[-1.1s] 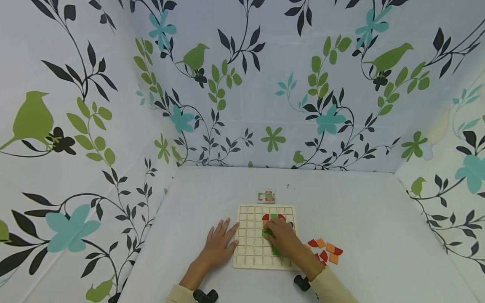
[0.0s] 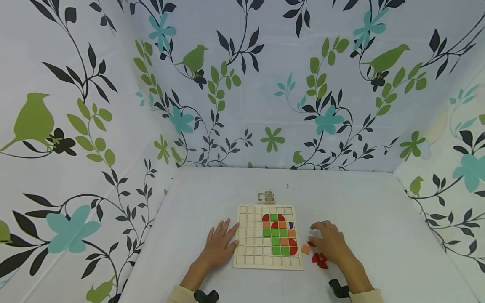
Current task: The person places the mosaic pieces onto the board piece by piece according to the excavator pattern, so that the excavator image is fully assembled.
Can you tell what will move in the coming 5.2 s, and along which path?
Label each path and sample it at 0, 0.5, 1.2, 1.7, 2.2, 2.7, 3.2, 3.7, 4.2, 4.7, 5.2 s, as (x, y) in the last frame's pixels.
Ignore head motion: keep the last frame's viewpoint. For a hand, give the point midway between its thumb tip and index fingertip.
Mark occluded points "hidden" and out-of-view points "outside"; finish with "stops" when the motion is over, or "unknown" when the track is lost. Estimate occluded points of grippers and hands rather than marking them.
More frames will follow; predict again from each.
red quarter-circle tile: (311, 244) (312, 243) (310, 234) (309, 234) (312, 233) (310, 232) (276, 231) (265, 241) stops
right hand: (305, 234) (310, 242) (304, 235) (301, 234) (304, 236) (303, 233) (269, 235) (259, 243) (260, 242) (262, 242) (288, 241)

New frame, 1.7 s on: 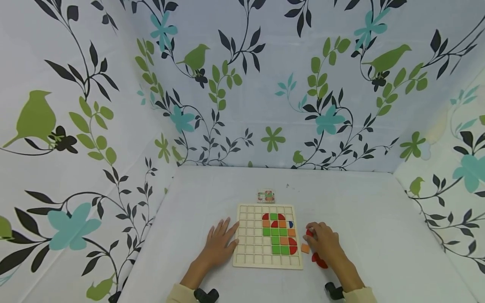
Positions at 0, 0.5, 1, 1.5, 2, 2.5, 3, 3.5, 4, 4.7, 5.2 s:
red quarter-circle tile: (309, 233) (312, 233) (310, 232) (276, 231) (265, 240) stops
right hand: (301, 233) (304, 235) (303, 232) (269, 234) (259, 242) (260, 241) (262, 241) (288, 240) (332, 245) stops

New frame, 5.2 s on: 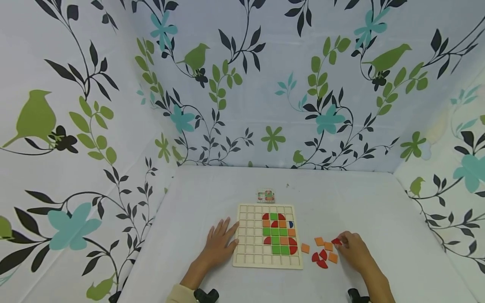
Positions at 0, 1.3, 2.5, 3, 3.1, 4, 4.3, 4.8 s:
red quarter-circle tile: (336, 242) (313, 227) (267, 247) stops
orange square tile: (319, 242) (319, 242) (319, 242) (319, 242) (319, 242) (318, 236) (316, 232) (309, 223)
right hand: (332, 242) (305, 228) (260, 250) (266, 248) (272, 245) (310, 235) (308, 233) (303, 223)

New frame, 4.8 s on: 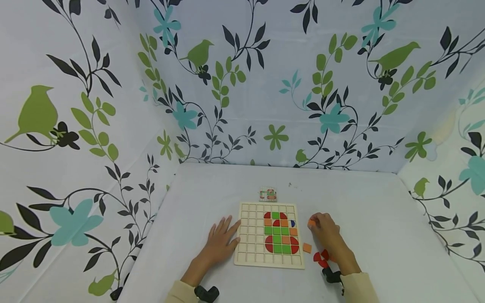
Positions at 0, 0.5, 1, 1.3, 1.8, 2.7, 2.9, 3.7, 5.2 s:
orange square tile: (311, 223) (285, 214) (260, 221) stops
orange square tile: (331, 247) (331, 247) (331, 247) (331, 247) (331, 247) hidden hidden (332, 241) (286, 216)
right hand: (305, 223) (280, 213) (254, 220) (252, 222) (253, 223) (307, 228) (322, 238) (325, 241) (281, 215)

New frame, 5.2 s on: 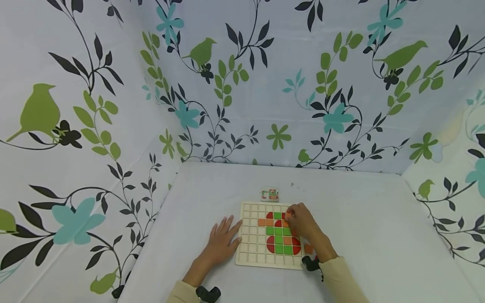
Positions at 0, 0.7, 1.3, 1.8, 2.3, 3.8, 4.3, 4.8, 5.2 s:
orange square tile: (288, 216) (254, 221) stops
red quarter-circle tile: (319, 258) (319, 258) (319, 258) (319, 258) (319, 258) (323, 241) (322, 239) (319, 232) (307, 218)
right hand: (283, 215) (248, 219) (249, 223) (273, 223) (306, 245) (316, 243) (316, 240) (313, 232) (301, 218)

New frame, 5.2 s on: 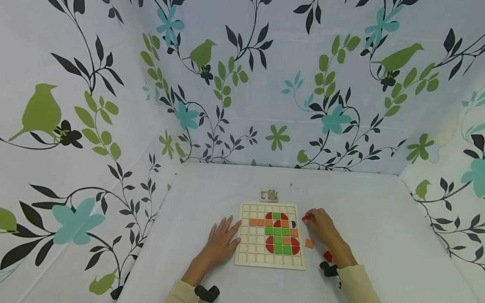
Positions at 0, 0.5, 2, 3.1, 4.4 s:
red quarter-circle tile: (306, 218) (258, 215) (244, 222) stops
right hand: (300, 219) (254, 215) (240, 223) (292, 229) (304, 235)

